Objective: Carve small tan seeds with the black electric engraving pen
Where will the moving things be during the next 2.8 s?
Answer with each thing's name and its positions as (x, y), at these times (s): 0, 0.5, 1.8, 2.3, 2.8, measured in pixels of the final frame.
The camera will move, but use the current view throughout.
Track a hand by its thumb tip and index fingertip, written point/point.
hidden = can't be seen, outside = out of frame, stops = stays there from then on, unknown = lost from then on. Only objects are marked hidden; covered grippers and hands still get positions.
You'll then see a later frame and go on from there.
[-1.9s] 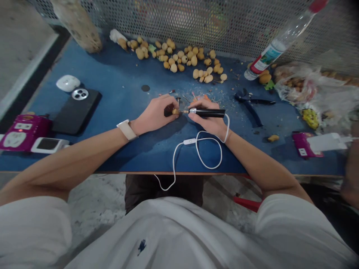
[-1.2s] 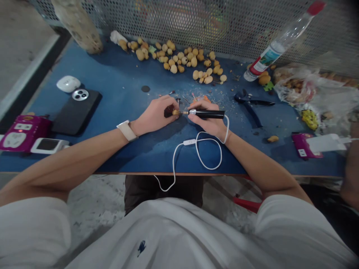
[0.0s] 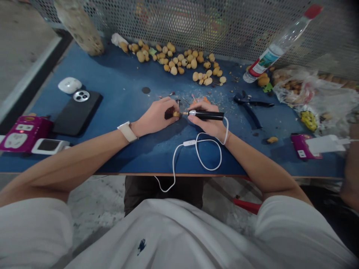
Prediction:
black electric engraving pen with white cord: (205, 115) (205, 115) (205, 114) (205, 115) (198, 122)
right hand: (184, 119)/(186, 114) (184, 117)/(186, 113) (185, 117)/(188, 114) (185, 117)/(187, 114) (183, 129)/(183, 116)

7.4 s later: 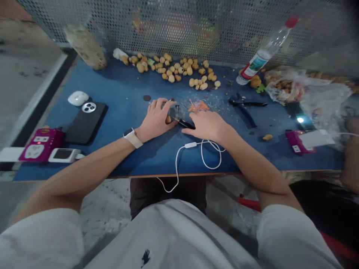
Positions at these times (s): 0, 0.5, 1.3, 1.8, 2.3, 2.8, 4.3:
black electric engraving pen with white cord: (187, 125) (191, 114) (193, 117) (192, 116) (192, 116) (192, 116) (191, 108)
small tan seed: (169, 120) (168, 118) (170, 112) (170, 112) (170, 111) (170, 112) (171, 117)
left hand: (174, 121)/(175, 104) (171, 121)/(166, 120) (169, 115)/(171, 114) (169, 115)/(171, 113) (169, 115)/(171, 113) (169, 115)/(171, 113) (171, 119)/(170, 116)
right hand: (183, 130)/(191, 123) (189, 117)/(189, 113) (185, 117)/(186, 118) (185, 117)/(186, 117) (186, 117)/(186, 117) (185, 116)/(186, 116) (187, 115)/(180, 117)

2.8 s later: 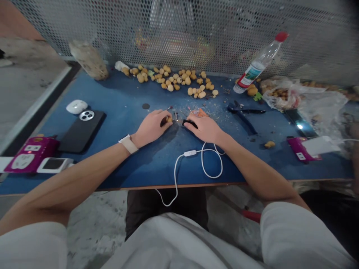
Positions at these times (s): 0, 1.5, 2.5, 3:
black electric engraving pen with white cord: (191, 123) (190, 115) (197, 120) (195, 120)
right hand: (184, 124)/(185, 124) (186, 122)/(179, 124) (183, 129)/(186, 126) (184, 161)/(187, 148)

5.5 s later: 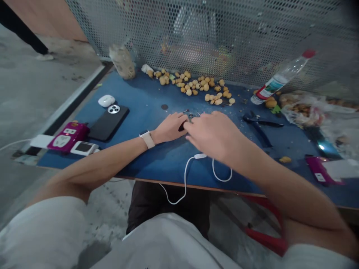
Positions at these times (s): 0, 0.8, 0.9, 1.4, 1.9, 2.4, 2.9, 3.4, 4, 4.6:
black electric engraving pen with white cord: hidden (209, 124) (209, 124) (210, 126) (210, 126) (211, 117) (212, 119) (217, 121) (219, 123) (219, 124)
right hand: (188, 132)/(190, 135) (205, 125)/(207, 123) (201, 126)/(207, 126) (195, 159)/(197, 160) (195, 162)/(196, 157) (194, 137)/(198, 136) (208, 121)/(205, 117) (199, 126)/(206, 114) (228, 105)/(202, 123) (198, 123)/(203, 122)

